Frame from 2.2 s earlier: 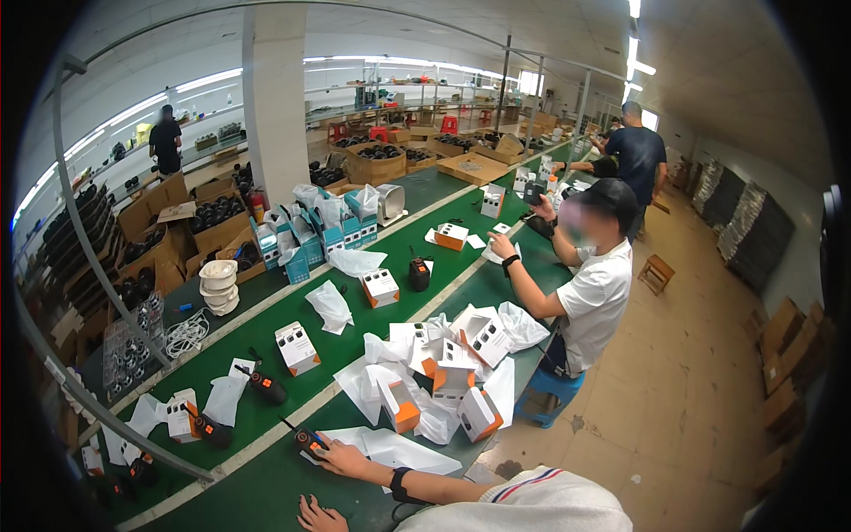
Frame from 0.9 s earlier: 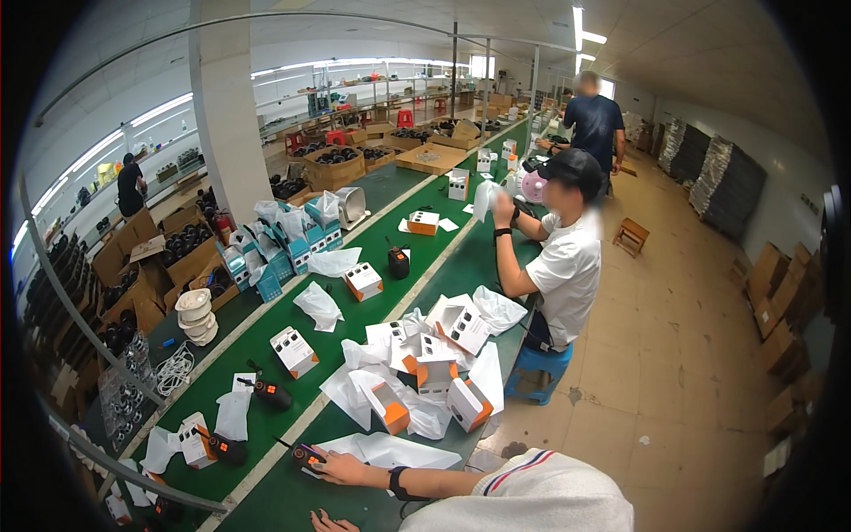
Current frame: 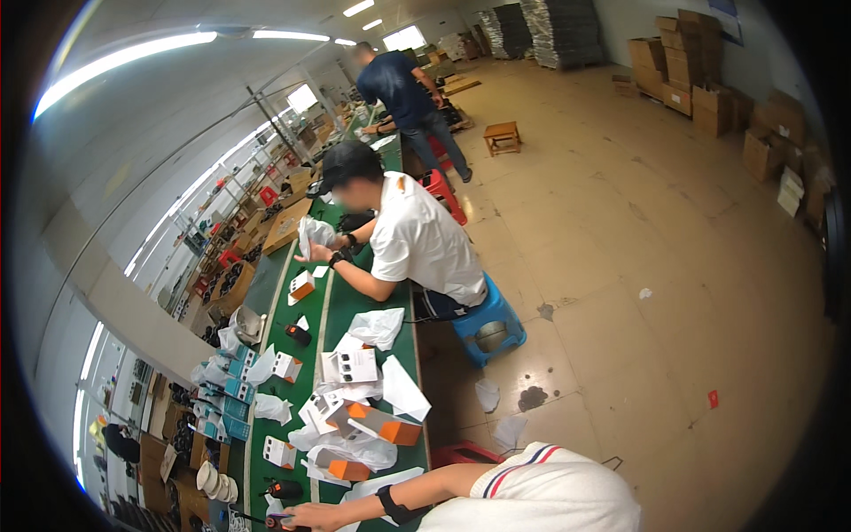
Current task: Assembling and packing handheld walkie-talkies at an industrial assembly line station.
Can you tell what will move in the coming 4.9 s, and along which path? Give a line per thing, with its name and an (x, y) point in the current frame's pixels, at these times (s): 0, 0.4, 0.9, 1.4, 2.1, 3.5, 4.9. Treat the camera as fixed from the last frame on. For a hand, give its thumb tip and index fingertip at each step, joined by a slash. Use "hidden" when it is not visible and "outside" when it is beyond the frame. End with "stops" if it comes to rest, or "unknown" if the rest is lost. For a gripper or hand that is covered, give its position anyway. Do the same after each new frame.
black and orange walkie-talkie: (279, 521) (295, 527) outside outside (528, 482) outside outside
right hand: outside/(290, 530) outside/(300, 530) outside outside/(421, 526) (504, 497)/(497, 474) outside outside

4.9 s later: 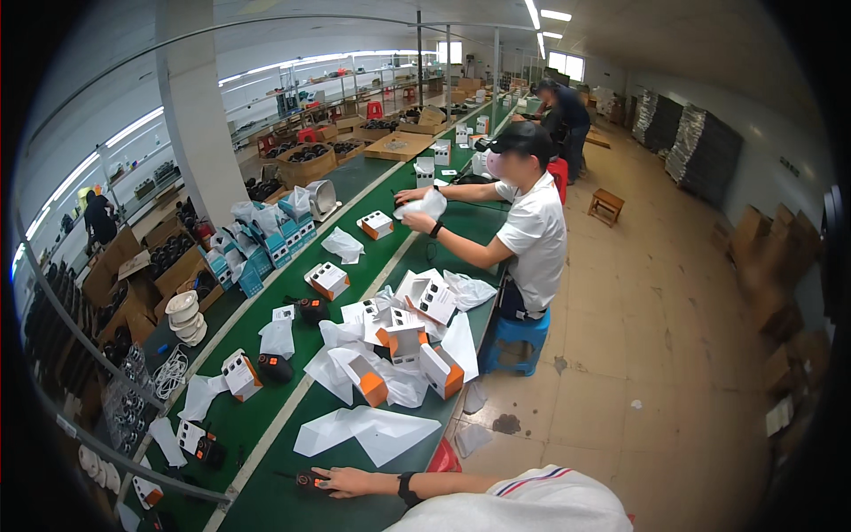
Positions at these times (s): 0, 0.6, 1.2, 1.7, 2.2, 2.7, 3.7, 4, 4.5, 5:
black and orange walkie-talkie: (311, 481) (300, 475) (252, 455) (230, 407) (250, 390) stops
black and orange walkie-talkie: (209, 450) (209, 450) (209, 450) (209, 450) (203, 441) (223, 465) (285, 498) stops
left hand: (317, 521)/(312, 523) outside outside outside outside outside stops
right hand: (336, 496)/(315, 483) (336, 487)/(321, 474) (283, 452)/(279, 435) (256, 409)/(247, 397) (230, 449)/(228, 431) (283, 457)/(259, 424) (328, 481)/(311, 463) stops

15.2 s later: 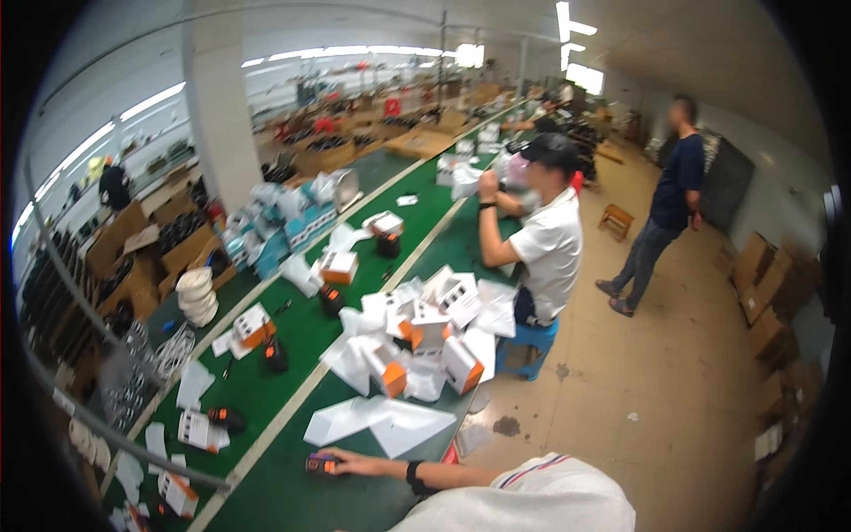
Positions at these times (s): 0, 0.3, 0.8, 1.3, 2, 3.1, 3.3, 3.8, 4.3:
left hand: (344, 506)/(338, 507) (351, 477)/(344, 477) (342, 498)/(335, 498) (339, 510)/(333, 512) (337, 515)/(330, 517) (344, 525)/(338, 528) stops

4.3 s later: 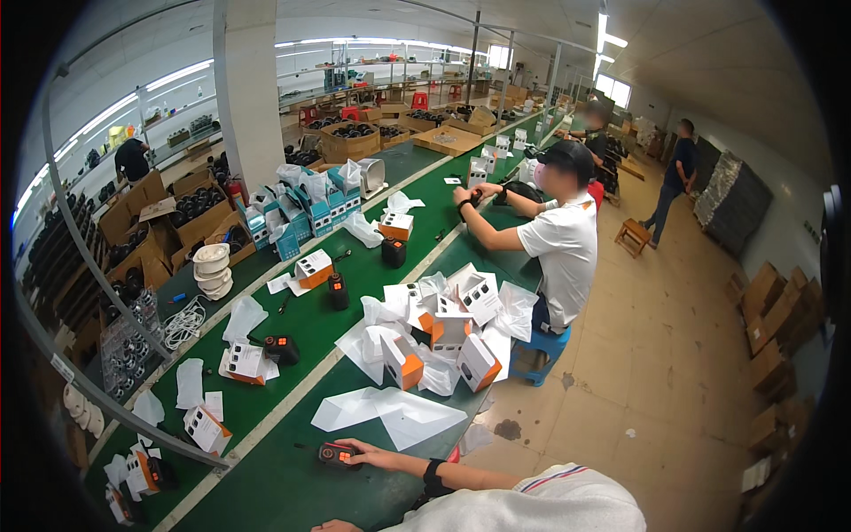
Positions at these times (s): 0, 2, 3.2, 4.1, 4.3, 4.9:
black and orange walkie-talkie: (338, 454) (307, 452) (271, 366) stops
black and orange walkie-talkie: hidden (204, 422) (213, 417) (229, 437) (257, 453) (302, 469)
right hand: (347, 461)/(334, 444) (320, 471)/(312, 438) (230, 427)/(226, 414) (238, 432)/(230, 416) (268, 445)/(263, 431) (322, 470)/(319, 459)

